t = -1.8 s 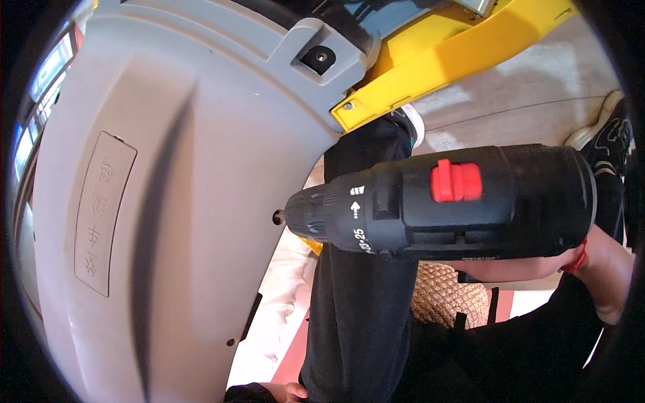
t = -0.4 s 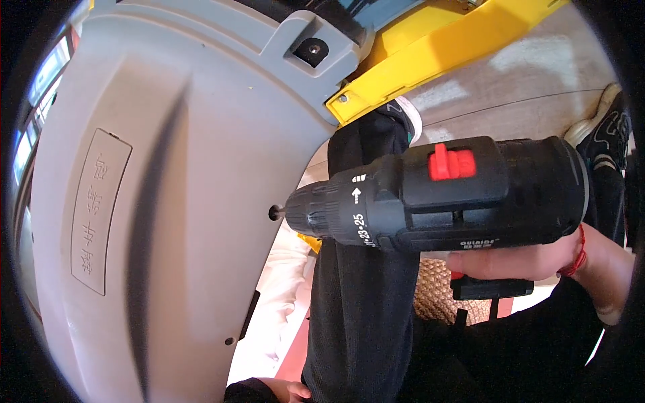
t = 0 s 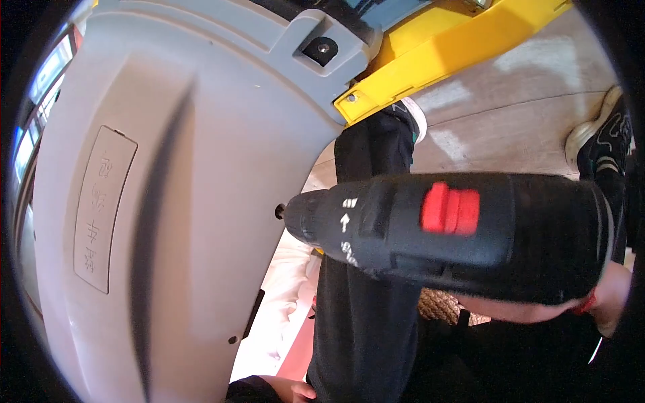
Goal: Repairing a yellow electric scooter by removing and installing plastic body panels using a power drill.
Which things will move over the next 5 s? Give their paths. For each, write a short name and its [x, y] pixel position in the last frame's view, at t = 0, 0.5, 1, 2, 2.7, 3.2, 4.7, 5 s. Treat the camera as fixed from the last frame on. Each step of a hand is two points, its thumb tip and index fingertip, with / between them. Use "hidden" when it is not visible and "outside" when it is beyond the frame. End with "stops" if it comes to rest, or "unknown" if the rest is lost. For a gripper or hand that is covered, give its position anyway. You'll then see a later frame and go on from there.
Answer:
black cordless power drill: [448, 234] [449, 282] [455, 234] [473, 208] [457, 234] [476, 275] outside outside
small dark screw: [280, 212] [280, 212] [280, 212] [280, 212] [280, 212] [296, 224] outside hidden
left hand: outside outside outside [292, 226]/[318, 183] [280, 220]/[300, 169] [294, 237]/[306, 206] outside outside
right hand: [459, 290]/[447, 263] [504, 320]/[449, 267] [470, 302]/[446, 279] [476, 298]/[452, 243] [471, 302]/[453, 258] [490, 326]/[475, 282] outside outside

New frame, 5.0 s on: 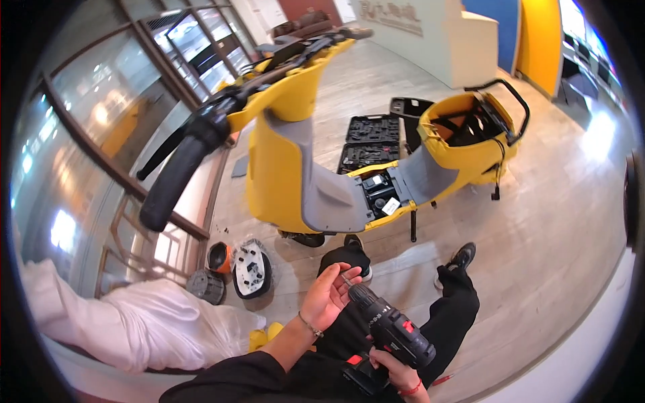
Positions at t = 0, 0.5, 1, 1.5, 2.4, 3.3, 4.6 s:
black cordless power drill: [395, 330] [407, 308] [404, 300] [412, 306] [424, 313] [394, 308] [360, 305]
yellow scooter handlebar with black grips: [277, 76] [277, 76] [277, 76] [277, 76] [317, 75] [283, 85] hidden
left hand: [333, 266]/[344, 266] [285, 292]/[287, 293] [257, 283]/[261, 284] [182, 252]/[170, 225] [463, 221]/[465, 212] [333, 220]/[299, 238] [128, 284]/[124, 265]
right hand: [373, 353]/[370, 339] [396, 330]/[399, 339] [396, 323]/[396, 326] [396, 328]/[395, 321] [407, 332]/[405, 325] [382, 330]/[378, 325] [343, 314]/[342, 308]

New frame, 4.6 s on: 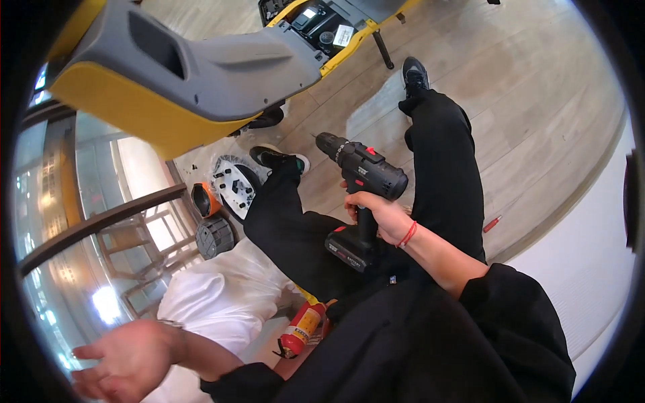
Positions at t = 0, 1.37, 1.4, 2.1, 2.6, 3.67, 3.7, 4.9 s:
black cordless power drill: [366, 173] [310, 193] [306, 183] [322, 136] [320, 168] [311, 157] [308, 152] [337, 134]
left hand: [110, 392]/[90, 380] [340, 303]/[329, 300] [348, 304]/[338, 301] [357, 312]/[352, 308] [262, 269]/[266, 260] [315, 164]/[316, 149] [315, 163]/[315, 147] [343, 152]/[343, 142]
right hand: [351, 197]/[344, 187] [345, 226]/[336, 213] [346, 218]/[337, 204] [342, 163]/[339, 148] [336, 204]/[325, 164] [287, 122]/[264, 93] [276, 116]/[254, 84] [239, 109]/[246, 76]

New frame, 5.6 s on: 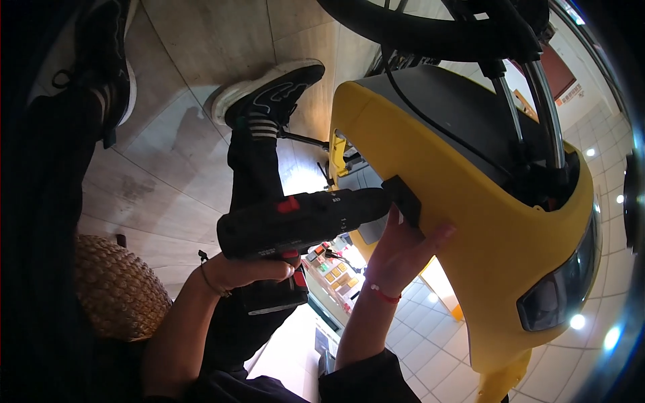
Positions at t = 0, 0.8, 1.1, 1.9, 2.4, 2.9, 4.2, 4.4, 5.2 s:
black cordless power drill: [294, 224] [292, 227] [299, 229] [301, 228] [302, 231] [299, 223] [302, 235] stops
left hand: [288, 271]/[297, 252] [289, 277]/[296, 261] [293, 277]/[302, 263] [296, 279]/[305, 264] [298, 278]/[306, 269] [298, 273]/[310, 260] [306, 283]/[326, 273] [303, 280]/[326, 270] [304, 280]/[329, 275]

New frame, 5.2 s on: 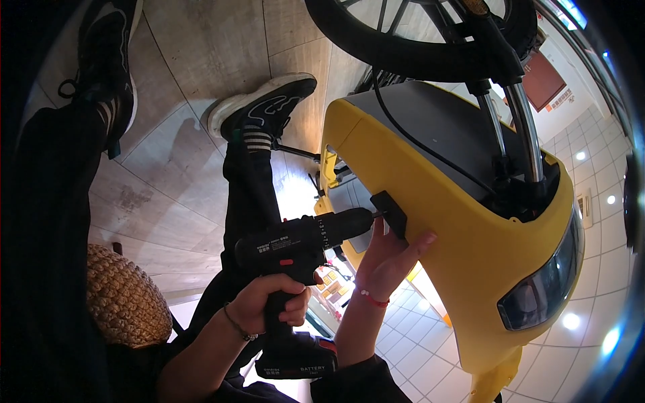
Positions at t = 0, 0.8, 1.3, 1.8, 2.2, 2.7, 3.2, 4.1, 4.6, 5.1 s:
black cordless power drill: [292, 245] [294, 247] [297, 251] [294, 251] [295, 249] [296, 260] [291, 255] [285, 240] stops
left hand: [297, 286]/[319, 282] [297, 286]/[321, 283] [299, 288]/[324, 287] [305, 289]/[323, 289] [303, 290]/[308, 280] [294, 267]/[299, 240] [273, 235]/[290, 218] [271, 220]/[288, 208] [267, 223]/[287, 210] [260, 214]/[284, 204]
right hand: [438, 239]/[432, 208] [437, 238]/[430, 208] [437, 239]/[433, 208] [342, 266]/[325, 232] [376, 230]/[334, 208] [357, 229]/[342, 214] [378, 228]/[355, 214] [369, 210]/[355, 209] [362, 215]/[355, 210] [382, 219]/[357, 203]

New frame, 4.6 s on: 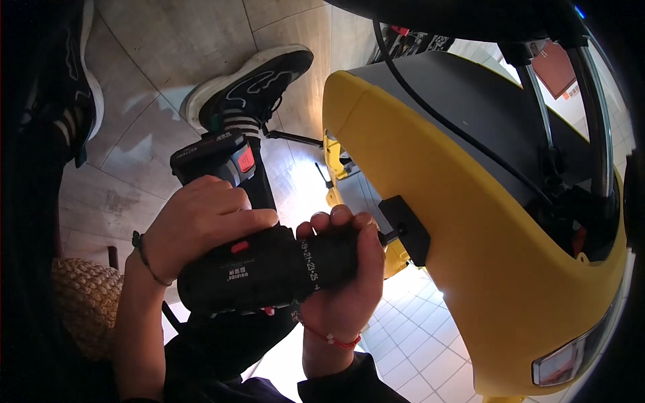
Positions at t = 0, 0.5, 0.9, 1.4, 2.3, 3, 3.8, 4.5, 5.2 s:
black cordless power drill: [257, 268] [249, 275] [253, 282] [253, 402] hidden outside outside outside outside
left hand: [244, 234]/[267, 220] [227, 228]/[256, 215] [238, 258]/[261, 237] [219, 356]/[257, 358] unknown
right hand: [366, 231]/[356, 223] [395, 240]/[357, 217] [394, 258]/[367, 217] [441, 383]/[419, 345] unknown

